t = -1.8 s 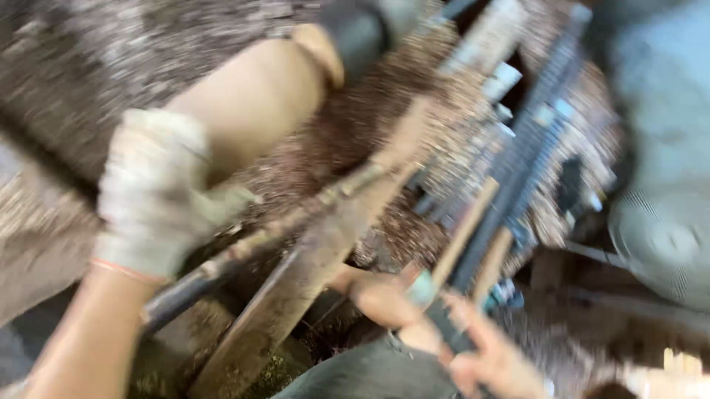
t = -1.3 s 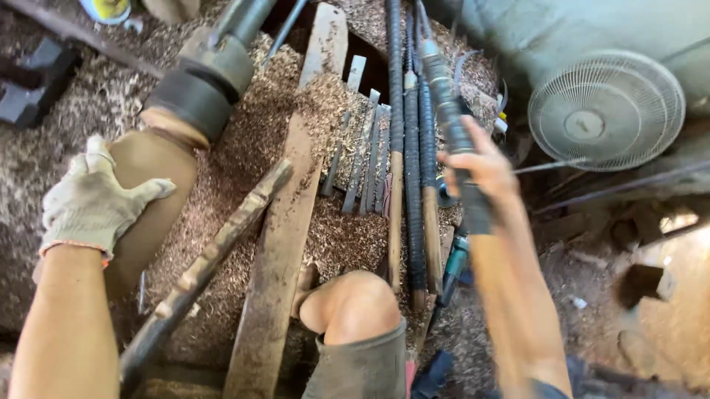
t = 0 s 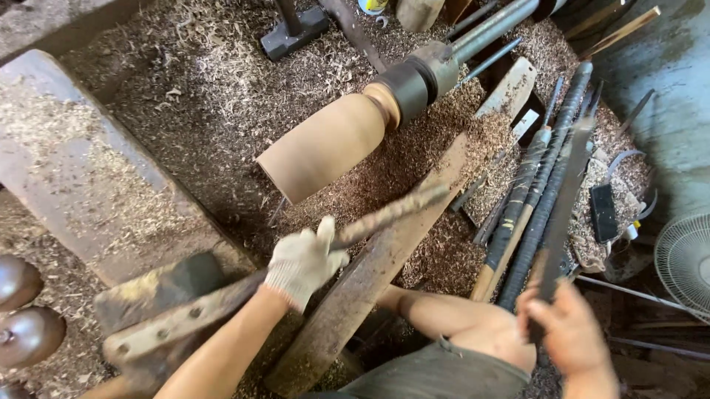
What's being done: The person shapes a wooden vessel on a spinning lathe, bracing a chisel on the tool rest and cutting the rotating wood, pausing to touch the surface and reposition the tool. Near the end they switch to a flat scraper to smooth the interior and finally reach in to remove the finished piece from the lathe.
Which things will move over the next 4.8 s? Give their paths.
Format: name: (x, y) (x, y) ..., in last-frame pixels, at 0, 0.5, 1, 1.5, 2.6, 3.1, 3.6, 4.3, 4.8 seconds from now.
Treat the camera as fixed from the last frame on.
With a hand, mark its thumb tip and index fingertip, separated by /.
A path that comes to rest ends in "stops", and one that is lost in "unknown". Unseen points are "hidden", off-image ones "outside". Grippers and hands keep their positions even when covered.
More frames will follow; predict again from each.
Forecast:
flat dark metal scraper: (560, 222) (372, 253) (366, 243) (366, 243) (363, 240) (366, 243) (351, 240) (352, 247) (354, 253)
notched wooden tool rest bar: (272, 277) (255, 307) stops
left hand: (350, 260)/(326, 236) (351, 192)/(352, 195) (338, 186)/(343, 190) (332, 189)/(337, 191) (334, 182)/(339, 188) (329, 190)/(337, 197) (325, 188)/(332, 192) (320, 192)/(322, 195) (318, 200)/(321, 204)
right hand: (524, 299)/(526, 289) (393, 304)/(394, 273) (385, 286)/(385, 257) (389, 287)/(387, 260) (381, 282)/(381, 254) (391, 285)/(387, 259) (375, 291)/(372, 264) stops

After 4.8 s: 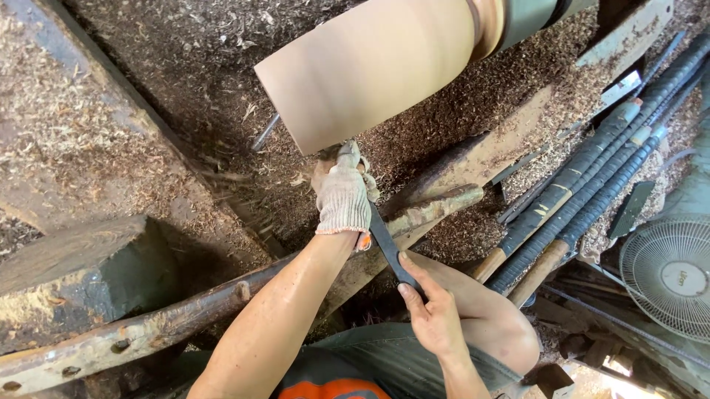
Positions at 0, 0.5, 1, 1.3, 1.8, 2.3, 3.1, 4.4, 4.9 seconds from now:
flat dark metal scraper: (380, 233) (386, 230) (388, 226) (384, 229) (366, 240) (372, 238) (369, 239) (370, 238) (386, 229)
left hand: (350, 150)/(351, 153) (367, 141)/(379, 154) (372, 137)/(383, 148) (356, 144)/(358, 143) (347, 160)/(349, 168) (362, 150)/(359, 160) (339, 153)/(341, 159) (353, 147)/(355, 152) (350, 149)/(356, 156)
right hand: (400, 286)/(402, 259) (397, 286)/(404, 258) (398, 285)/(405, 255) (403, 284)/(406, 255) (388, 309)/(391, 277) (383, 299)/(389, 269) (390, 298)/(391, 267) (380, 295)/(387, 268) (414, 281)/(411, 247)

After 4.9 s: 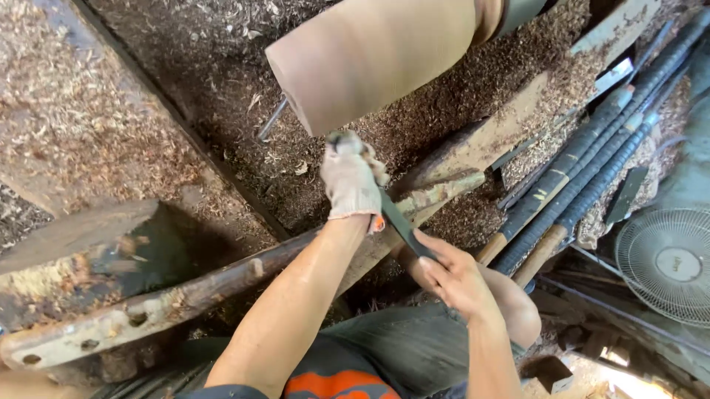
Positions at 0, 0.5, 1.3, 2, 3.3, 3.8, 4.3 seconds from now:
flat dark metal scraper: (392, 213) (390, 211) (398, 205) (414, 202) (414, 204) (414, 210) (491, 267)
left hand: (354, 133)/(360, 140) (344, 130)/(360, 133) (382, 120)/(389, 140) (378, 119)/(385, 128) (389, 113)/(396, 122) (384, 139)/(369, 146) (412, 112)/(362, 30)
right hand: (421, 265)/(417, 232) (413, 262)/(412, 235) (409, 263)/(416, 238) (436, 252)/(436, 225) (427, 255)/(434, 231) (445, 263)/(443, 236) (486, 339)/(499, 309)

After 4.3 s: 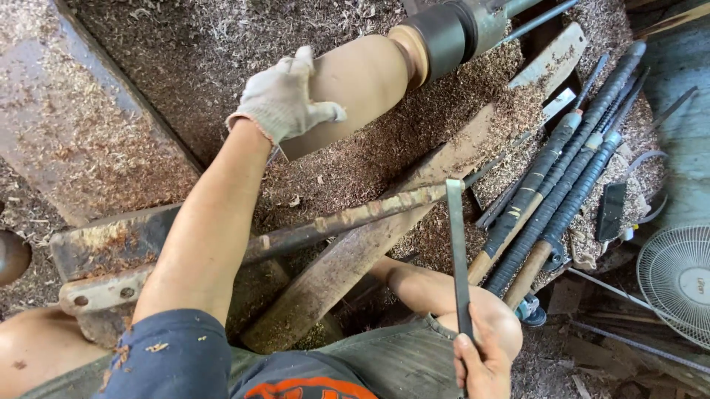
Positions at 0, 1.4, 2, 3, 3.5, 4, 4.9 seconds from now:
flat dark metal scraper: (459, 266) (363, 211) (362, 214) (335, 225) stops
left hand: (348, 121)/(307, 69) (343, 143)/(347, 153) (324, 154)/(324, 162) (318, 156)/(320, 165) (301, 160)/(304, 163) (295, 162)/(298, 167) (305, 156)/(308, 161)
right hand: (461, 337)/(473, 307) (378, 260)/(381, 233) (390, 263)/(390, 236) (349, 275)/(351, 247) (358, 279)/(357, 252) (365, 279)/(362, 252) (348, 274)/(350, 248)

